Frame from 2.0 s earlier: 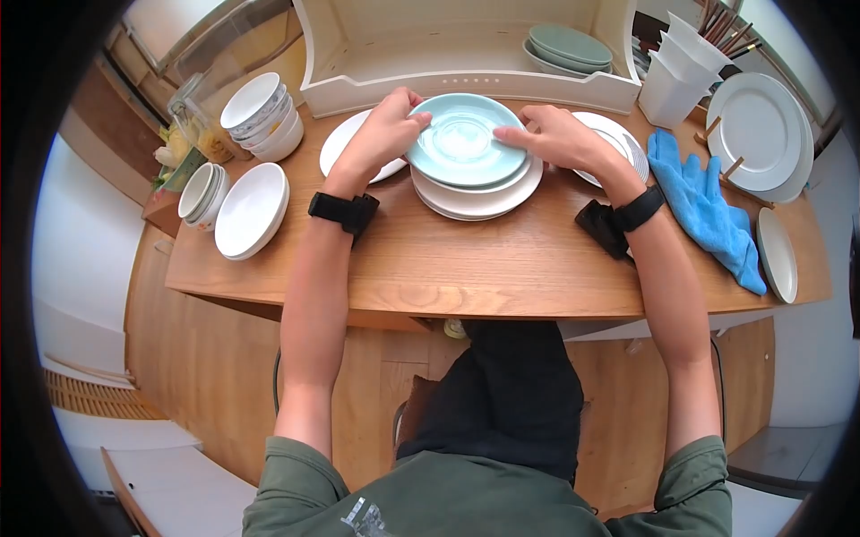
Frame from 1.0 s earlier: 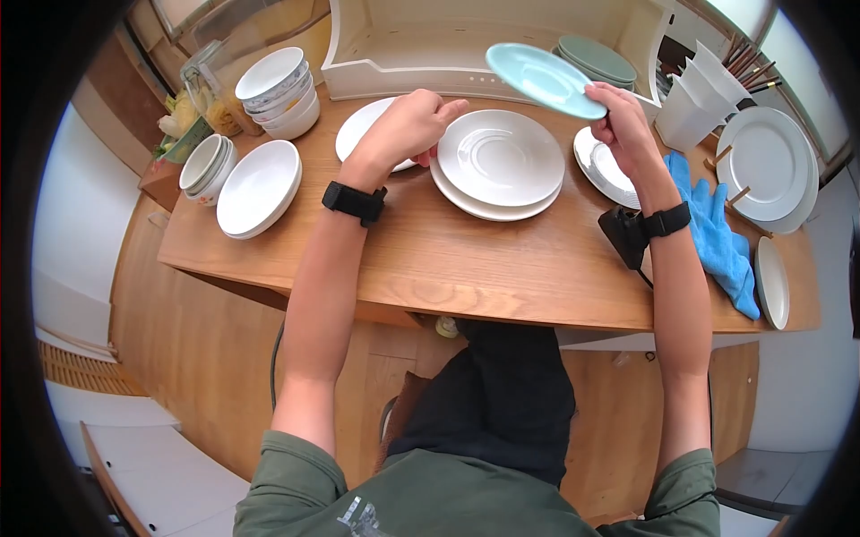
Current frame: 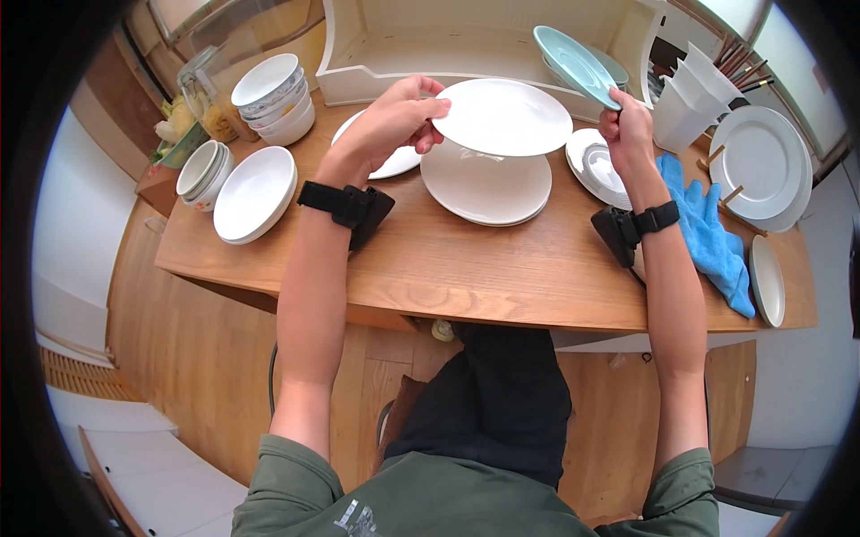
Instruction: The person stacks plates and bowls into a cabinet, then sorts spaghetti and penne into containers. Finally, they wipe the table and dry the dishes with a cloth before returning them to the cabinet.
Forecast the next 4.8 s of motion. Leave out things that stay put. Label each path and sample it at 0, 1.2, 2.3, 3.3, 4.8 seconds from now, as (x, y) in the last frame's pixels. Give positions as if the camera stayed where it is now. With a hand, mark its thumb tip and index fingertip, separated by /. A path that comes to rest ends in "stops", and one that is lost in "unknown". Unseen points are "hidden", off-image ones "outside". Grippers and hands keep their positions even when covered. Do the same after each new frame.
light blue saucer: (576, 67) (532, 95) (557, 83) (509, 156) (510, 152)
white saucer: (501, 117) (484, 158) (499, 166) (499, 166) (510, 199)
cream plate: (485, 181) (485, 181) (485, 181) (485, 181) (501, 208)
plain white flat plate: (376, 145) (376, 145) (387, 139) (404, 173) (404, 173)
left hand: (448, 104)/(445, 101) (444, 132)/(439, 122) (369, 132)/(336, 117) (461, 115)/(420, 159) (463, 142)/(438, 187)
right hand: (611, 88)/(613, 99) (574, 88)/(568, 92) (596, 86)/(590, 85) (537, 123)/(527, 125) (526, 135)/(534, 143)

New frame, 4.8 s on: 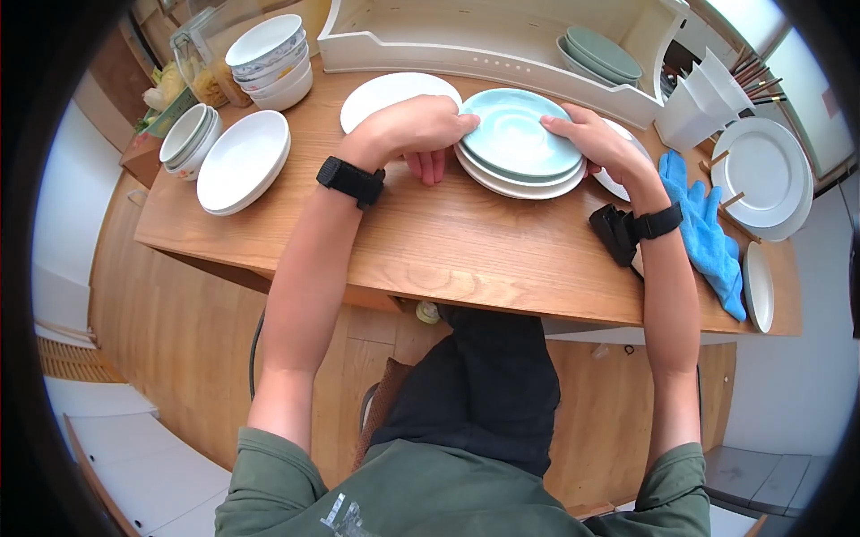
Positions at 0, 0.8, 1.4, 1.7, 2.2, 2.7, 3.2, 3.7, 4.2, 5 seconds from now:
light blue saucer: (520, 133) (501, 86) (406, 88) (411, 89) (414, 92) (407, 95) (400, 96) (400, 96) (395, 95) (403, 95)
white saucer: (517, 181) (502, 138) (410, 128) stops
cream plate: (519, 189) (500, 146) (406, 137) stops
silver striped plate: (618, 161) (618, 161) (618, 161) (618, 161) (618, 161) (618, 161) (618, 161) (617, 149) (611, 150) (639, 145)
left hand: (476, 116)/(445, 162) (442, 70)/(425, 111) (349, 86)/(344, 107) (354, 84)/(342, 95) (360, 70)/(354, 85) (373, 91)/(354, 99) (366, 94)/(344, 105) (353, 89)/(332, 95) (353, 87)/(333, 96) (367, 87)/(346, 107)
right hand: (541, 116)/(545, 126) (526, 71)/(533, 87) (415, 76)/(447, 93) (422, 82)/(459, 85) (528, 98)/(545, 101) (542, 143)/(554, 129) (593, 109)/(600, 114) (624, 127)/(634, 134) (622, 135)/(637, 138) (479, 58)/(484, 73)

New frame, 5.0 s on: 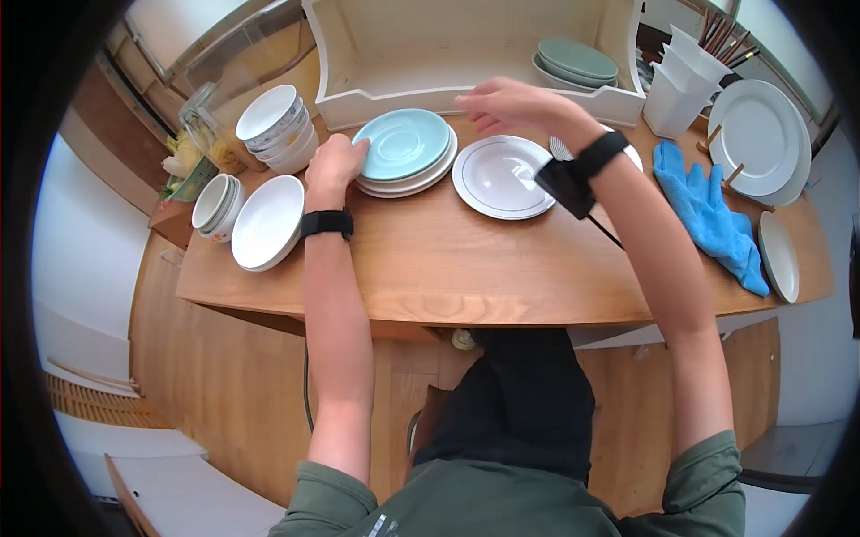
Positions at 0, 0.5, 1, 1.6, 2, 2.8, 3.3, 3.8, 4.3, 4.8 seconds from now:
white plate with thin rim line: (504, 176) (504, 176) (504, 176) (522, 177) (570, 106) (521, 89) (526, 110) (527, 121) (523, 125) (527, 129)
silver striped plate: (598, 156) (598, 156) (598, 156) (598, 156) (598, 156) (581, 149) (554, 163) (546, 170) (535, 174) (535, 174)
left hand: (367, 142)/(352, 163) (361, 133)/(351, 149) (367, 136)/(358, 154) (365, 133)/(342, 139) (500, 89)/(491, 109) (485, 84)/(491, 92) (491, 91)/(489, 96) (493, 101)/(493, 106) (488, 106)/(480, 108) (489, 116)/(477, 127)
right hand: (456, 99)/(467, 109) (419, 104)/(438, 123) (476, 103)/(487, 105) (539, 142)/(544, 149) (602, 92)/(596, 100) (600, 121)/(597, 131) (576, 119)/(566, 123) (572, 103)/(553, 100) stops

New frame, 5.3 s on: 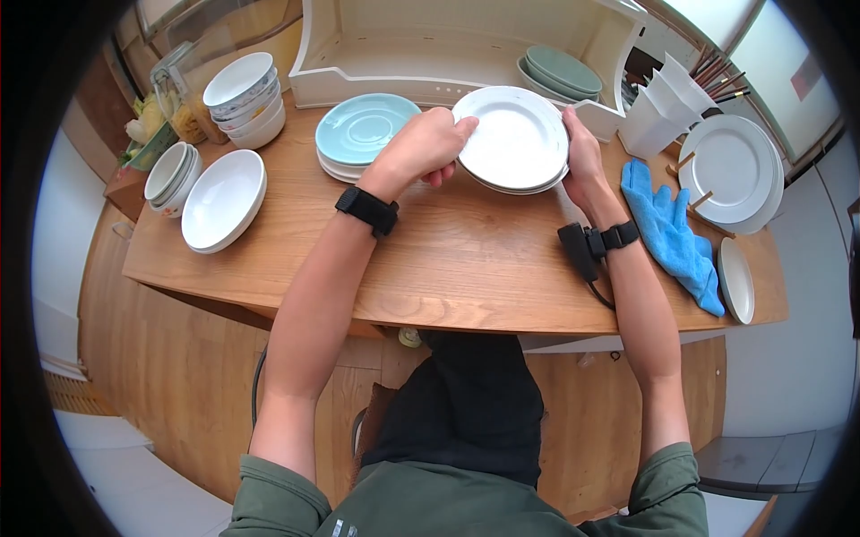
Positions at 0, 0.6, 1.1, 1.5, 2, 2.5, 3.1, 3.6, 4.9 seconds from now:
white plate with thin rim line: (511, 136) (509, 133) (517, 129) (514, 121) (425, 106) (364, 112) (371, 118) (380, 118) (384, 122)
silver striped plate: (515, 188) (509, 180) (513, 169) (486, 148) (405, 143) (366, 148) (373, 155) (375, 159) (376, 168)
left hand: (474, 121)/(451, 160) (477, 95)/(458, 129) (480, 97)/(470, 130) (456, 81)/(449, 108) (328, 60)/(337, 81) (339, 68)/(344, 93) (351, 74)/(339, 94) (351, 108)/(330, 108) (343, 111)/(317, 139)
right hand: (563, 108)/(539, 111) (538, 118)/(531, 133) (539, 119)/(531, 133) (544, 122)/(537, 126) (467, 99)/(466, 108) (406, 102)/(414, 116) (403, 81)/(424, 111) (404, 102)/(422, 127) (400, 122)/(414, 135)

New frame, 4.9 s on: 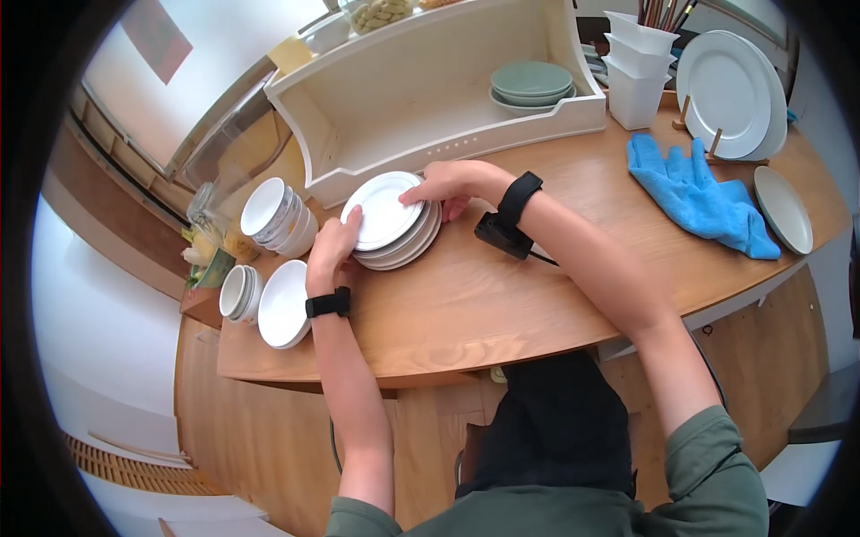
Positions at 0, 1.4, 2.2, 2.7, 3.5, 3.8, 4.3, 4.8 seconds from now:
plain white flat plate: (406, 262) (422, 132) hidden hidden hidden hidden hidden hidden
white plate with thin rim line: (384, 209) (416, 91) (434, 118) (444, 114) stops
silver striped plate: (398, 246) (418, 121) hidden hidden hidden hidden hidden hidden
stacked shallow white bowls: (284, 303) (284, 303) (284, 303) (284, 303) (284, 303) (284, 303) (287, 303) (375, 261)
left hand: (356, 206)/(348, 233) (396, 91)/(392, 117) (418, 122)/(410, 141) (427, 122)/(418, 133) (429, 110)/(409, 116) (334, 187)/(314, 189) (268, 316)/(272, 330) (351, 273)/(353, 272)
right hand: (399, 203)/(422, 205) (432, 87)/(443, 101) (452, 109)/(463, 118) (497, 188)/(510, 195) (508, 177)/(508, 188) stops

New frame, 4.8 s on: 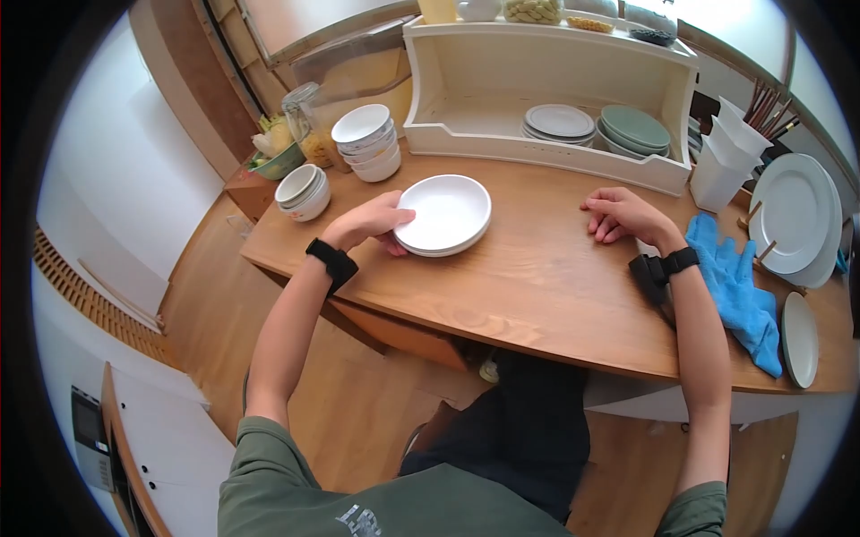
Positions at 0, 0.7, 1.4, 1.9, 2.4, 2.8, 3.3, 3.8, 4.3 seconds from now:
stacked shallow white bowls: (442, 213) (555, 206) (565, 108) (561, 113) stops
left hand: (419, 213)/(418, 215) (530, 181)/(521, 197) (527, 155)/(504, 171) (526, 160)/(504, 172) (526, 169)/(501, 174) stops
right hand: (588, 198)/(583, 210) (584, 207)/(579, 206) (580, 114)/(573, 118) (575, 107)/(577, 131) (563, 115)/(569, 122) (553, 116)/(562, 122) (563, 109)/(564, 101) (577, 127)/(578, 120) (554, 123)/(565, 123)

